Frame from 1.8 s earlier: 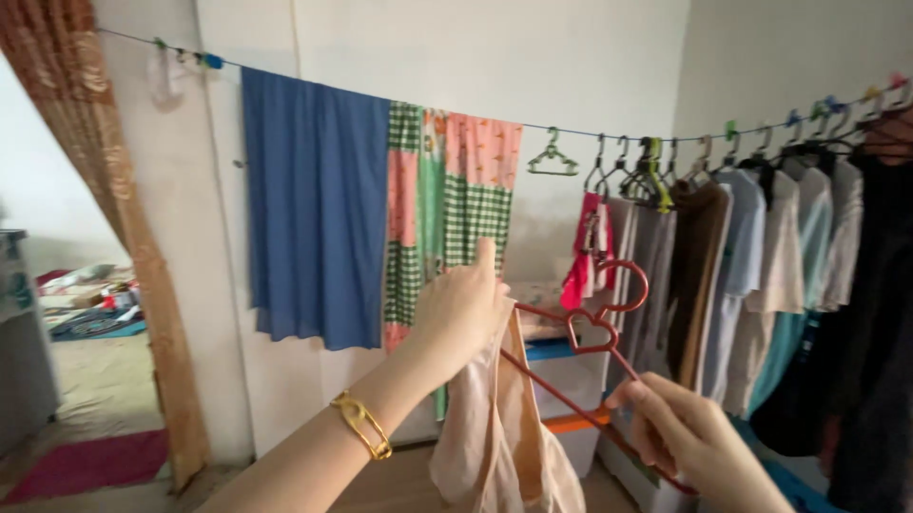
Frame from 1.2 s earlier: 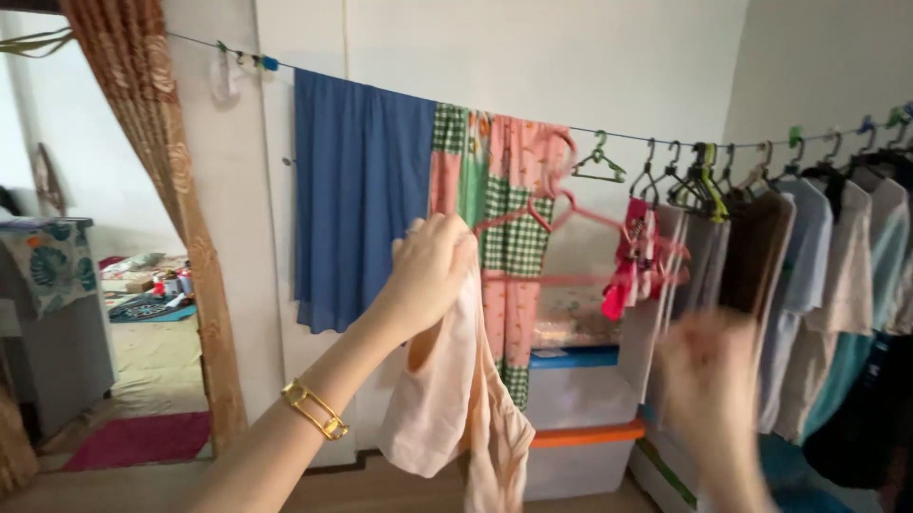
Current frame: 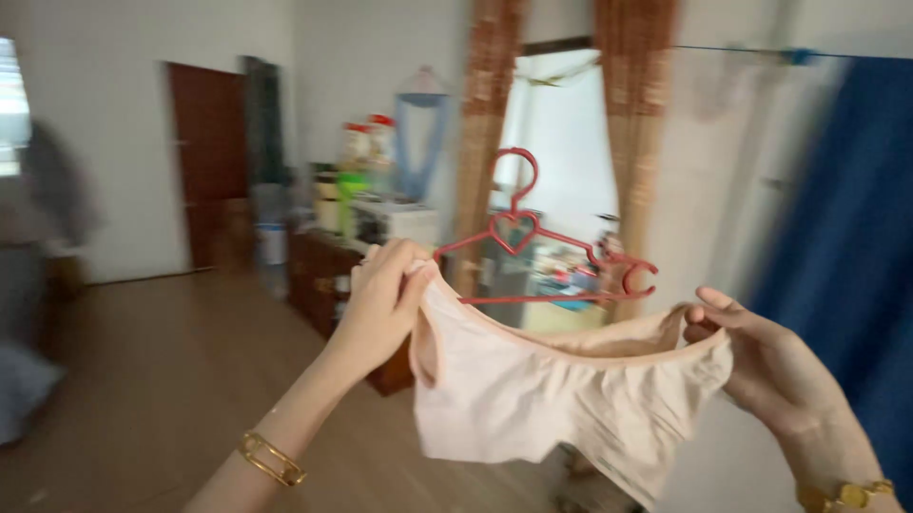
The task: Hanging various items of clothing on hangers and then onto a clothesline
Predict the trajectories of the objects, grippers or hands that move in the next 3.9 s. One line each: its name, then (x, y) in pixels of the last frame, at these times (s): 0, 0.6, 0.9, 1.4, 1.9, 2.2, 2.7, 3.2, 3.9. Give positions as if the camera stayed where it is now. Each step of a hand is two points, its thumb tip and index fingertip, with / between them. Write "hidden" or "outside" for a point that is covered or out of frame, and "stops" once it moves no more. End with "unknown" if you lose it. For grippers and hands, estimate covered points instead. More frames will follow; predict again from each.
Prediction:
peach sports bra: (556, 399) (227, 318) (107, 270) (9, 212) outside outside outside outside hidden
red plastic heart hanger: (516, 249) (171, 184) (72, 177) outside outside outside outside outside hidden
left hand: (429, 270)/(426, 267) (69, 197)/(66, 192) outside outside outside outside outside outside unknown
right hand: (720, 309)/(702, 297) (353, 221)/(351, 208) (232, 191)/(230, 185) (65, 135)/(66, 129) outside outside outside outside unknown

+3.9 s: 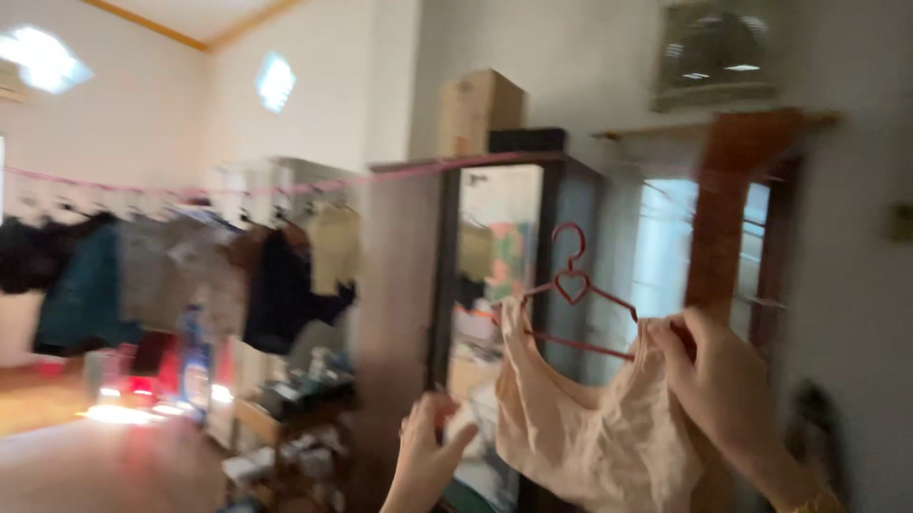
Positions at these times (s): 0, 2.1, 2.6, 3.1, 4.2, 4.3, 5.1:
peach sports bra: (592, 435) (400, 273) (375, 278) hidden hidden hidden hidden
red plastic heart hanger: (571, 299) (398, 217) (388, 217) hidden hidden hidden hidden
left hand: (473, 429)/(453, 413) (386, 283)/(380, 286) unknown
right hand: (653, 330)/(663, 332) (400, 229)/(404, 226) (368, 240)/(376, 225) (270, 293)/(287, 262) unknown

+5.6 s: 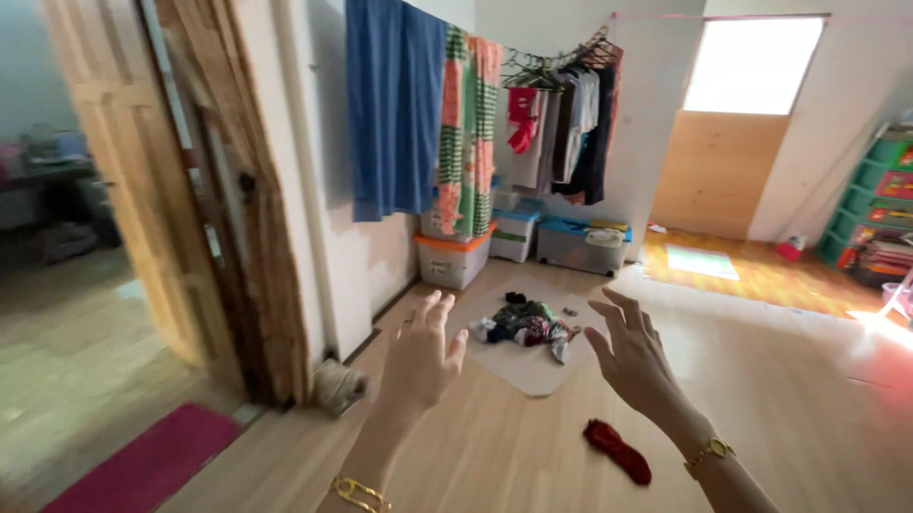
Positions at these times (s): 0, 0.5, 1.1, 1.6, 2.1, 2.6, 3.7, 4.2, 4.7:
red, blue and white patterned shorts: (536, 332) (536, 332) (536, 332) (536, 332) (536, 332) (520, 367) (514, 284) (520, 280) (540, 231)
left hand: (464, 336)/(449, 298) (522, 272)/(512, 245) (551, 235)/(545, 225) (535, 254)/(530, 245) (521, 295)/(516, 287) (517, 333)/(511, 327) (517, 311)/(513, 309) (516, 314)/(514, 316) (526, 246)/(509, 235)
right hand: (588, 337)/(594, 307) (607, 272)/(610, 255) (595, 231)/(595, 224) (568, 247)/(566, 241) (542, 318)/(539, 312) (522, 376)/(520, 374) (522, 277)/(519, 280) (528, 270)/(524, 271) (548, 219)/(548, 218)

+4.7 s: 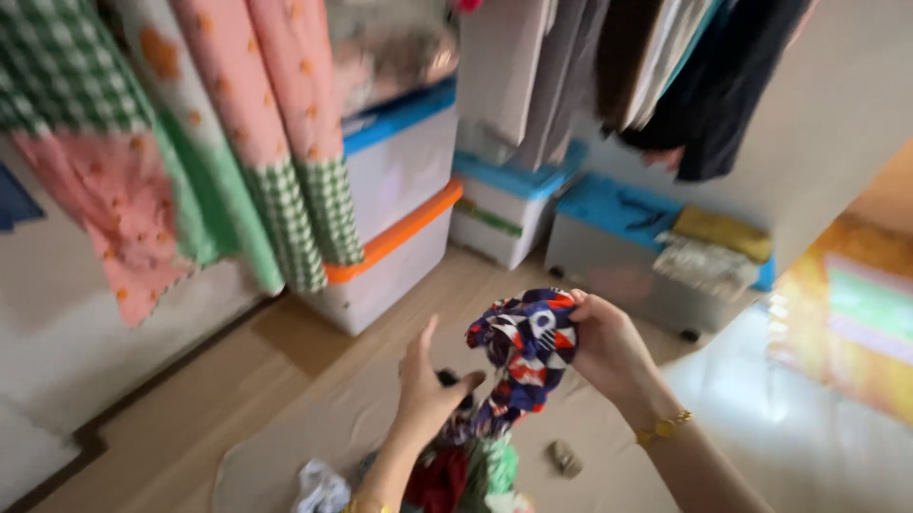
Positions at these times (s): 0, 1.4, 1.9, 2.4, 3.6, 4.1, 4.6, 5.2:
red, blue and white patterned shorts: (525, 349) outside outside outside hidden hidden (245, 206) (589, 129)
left hand: (473, 372)/(425, 318) outside outside outside unknown
right hand: (572, 308)/(571, 302) outside outside outside outside outside outside (669, 14)/(652, 22)

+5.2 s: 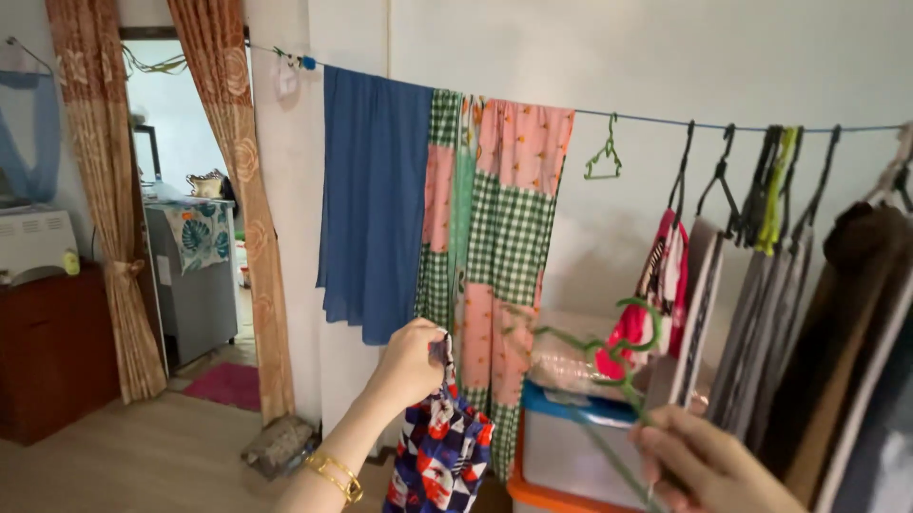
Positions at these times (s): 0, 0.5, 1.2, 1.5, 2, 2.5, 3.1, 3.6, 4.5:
red, blue and white patterned shorts: (439, 449) (403, 503) (57, 471) outside outside outside hidden hidden hidden
green plastic heart hanger: (613, 378) (480, 465) (93, 341) outside outside outside hidden hidden hidden
left hand: (435, 358)/(443, 344) (414, 384)/(418, 370) (15, 308)/(47, 307) outside outside outside unknown
right hand: (655, 439)/(644, 437) outside (294, 349)/(294, 372) outside/(2, 338) outside outside outside unknown

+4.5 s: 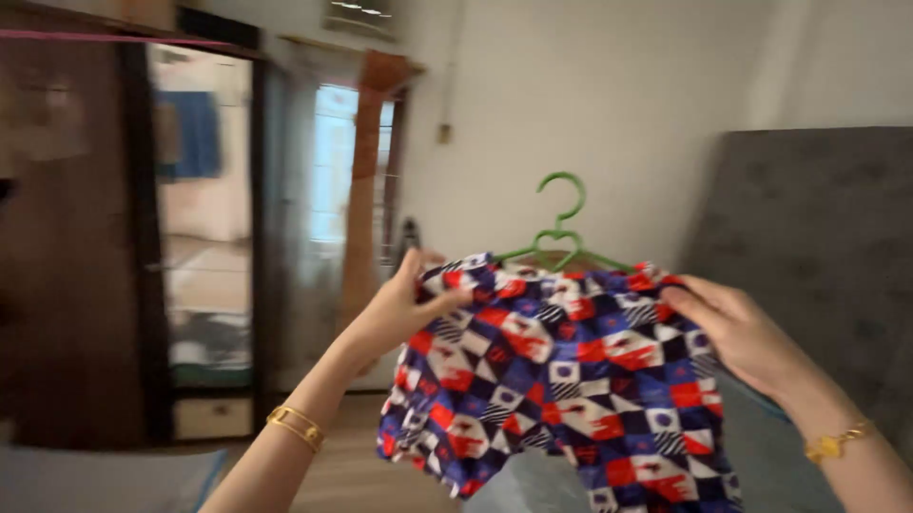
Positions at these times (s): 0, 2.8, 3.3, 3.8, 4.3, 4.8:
red, blue and white patterned shorts: (564, 378) (92, 146) (109, 140) (129, 143) hidden hidden
green plastic heart hanger: (558, 249) (57, 71) (47, 75) hidden hidden hidden
right hand: (668, 292)/(645, 289) (65, 96)/(66, 99) (31, 134)/(51, 136) (32, 222)/(29, 190) (32, 331)/outside outside

